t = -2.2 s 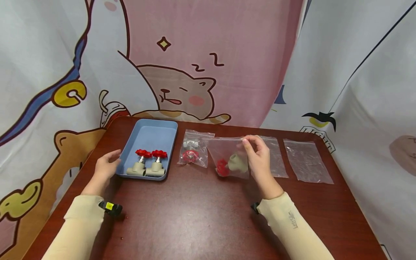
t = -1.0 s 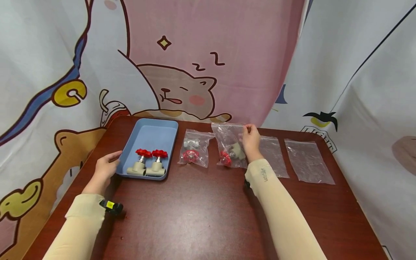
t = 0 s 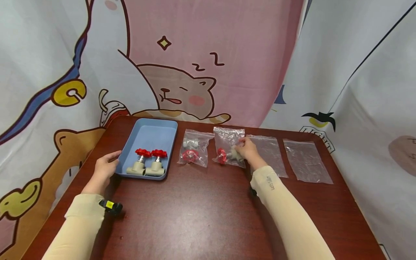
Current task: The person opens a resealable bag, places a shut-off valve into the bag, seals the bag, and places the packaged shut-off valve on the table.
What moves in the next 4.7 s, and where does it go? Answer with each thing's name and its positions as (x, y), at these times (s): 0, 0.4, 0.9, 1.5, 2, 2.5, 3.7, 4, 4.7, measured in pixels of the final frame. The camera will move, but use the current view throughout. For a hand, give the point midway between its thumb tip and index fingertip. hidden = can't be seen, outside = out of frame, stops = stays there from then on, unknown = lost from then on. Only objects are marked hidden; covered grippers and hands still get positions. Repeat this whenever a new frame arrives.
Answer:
clear resealable bag: (268, 155) (268, 155) (268, 155) (265, 158) (268, 155) (270, 147) (234, 171) (234, 171) (230, 175)
left hand: (122, 156) (122, 156) (122, 156) (122, 157) (122, 157) (122, 155) (216, 169) (216, 169) (220, 174)
right hand: (243, 144) (266, 143) (286, 154) (285, 155) (288, 145) (288, 140) (251, 157) (249, 156) (232, 163)

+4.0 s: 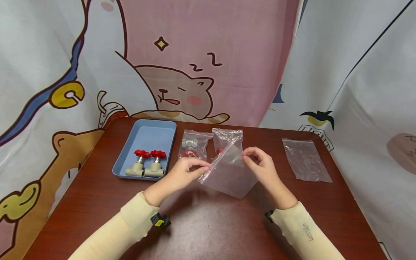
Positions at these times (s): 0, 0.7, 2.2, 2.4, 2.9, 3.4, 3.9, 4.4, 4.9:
clear resealable bag: (230, 171) (227, 176) (224, 172) (224, 170) (228, 169) (228, 166) (226, 163) (226, 163) (230, 161)
left hand: (215, 169) (219, 174) (203, 163) (203, 159) (216, 156) (211, 158) (212, 160) (204, 156) (148, 153)
right hand: (248, 156) (231, 163) (245, 158) (247, 162) (244, 165) (245, 164) (246, 158) (247, 157) (251, 157)

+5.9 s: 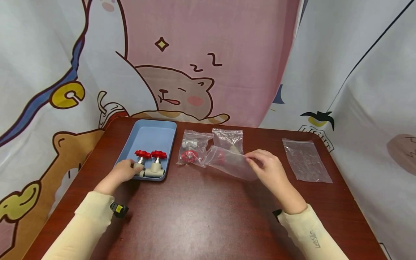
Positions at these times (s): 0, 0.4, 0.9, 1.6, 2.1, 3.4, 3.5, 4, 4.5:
clear resealable bag: (229, 162) (230, 162) (231, 162) (230, 162) (226, 166) (224, 171) (223, 171) (222, 171) (227, 179)
beige shut-off valve with red handwheel: (139, 162) (135, 157) (136, 148) (148, 143) (175, 147) (190, 152) (193, 152) (199, 160) (201, 160)
left hand: (141, 168) (138, 160) (139, 148) (145, 142) (172, 143) (188, 148) (189, 148) (196, 155) (198, 156)
right hand: (250, 159) (252, 159) (251, 158) (251, 157) (246, 160) (242, 160) (240, 160) (233, 157) (222, 160)

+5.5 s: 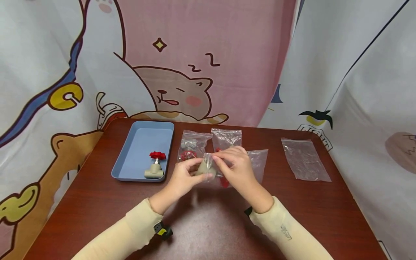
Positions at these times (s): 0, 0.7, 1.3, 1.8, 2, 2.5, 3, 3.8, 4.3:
clear resealable bag: (233, 169) (231, 171) (223, 170) (219, 169) (218, 170) (216, 174) (216, 175) stops
beige shut-off valve with red handwheel: (212, 171) (213, 171) (212, 168) (216, 176) (216, 177) (215, 180) stops
left hand: (214, 167) (209, 162) (213, 163) (209, 162) (206, 161) (203, 168) (204, 169) (220, 162) (220, 163)
right hand: (217, 157) (221, 153) (231, 152) (233, 153) (232, 155) (228, 159) (228, 159) (224, 161) (222, 161)

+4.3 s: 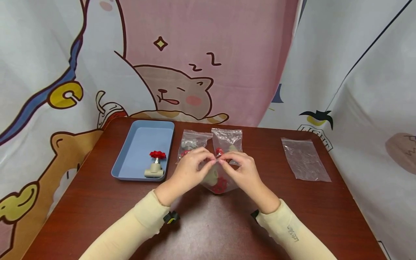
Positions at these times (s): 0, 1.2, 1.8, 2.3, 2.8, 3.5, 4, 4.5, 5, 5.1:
clear resealable bag: (217, 178) (223, 180) (225, 176) (226, 173) (230, 170) (235, 172) (257, 163) (266, 161) (265, 157) (263, 156)
beige shut-off valve with red handwheel: (215, 180) (222, 183) (225, 181) (226, 178) (231, 176) (235, 177) (253, 170) (263, 167) (260, 163) (260, 162)
left hand: (221, 162) (222, 164) (217, 166) (213, 167) (210, 168) (211, 169) (165, 149) (120, 157) (118, 161) (118, 161)
right hand: (223, 161) (229, 160) (237, 156) (242, 154) (251, 151) (256, 153) (275, 144) (283, 142) (281, 134) (280, 132)

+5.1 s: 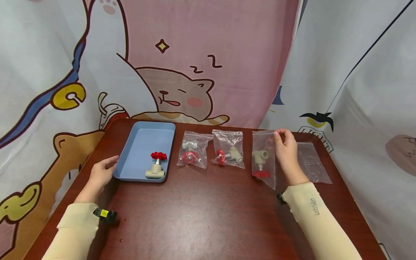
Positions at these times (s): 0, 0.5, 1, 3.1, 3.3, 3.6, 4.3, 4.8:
clear resealable bag: (264, 157) (261, 151) (260, 150) (263, 155) stops
empty clear resealable bag: (310, 162) (310, 162) (310, 162) (310, 162) (310, 162) (303, 161) (304, 150) (293, 131)
right hand: (281, 133) (273, 125) (270, 132) (311, 154) (324, 161) (327, 170) (327, 153) (320, 138)

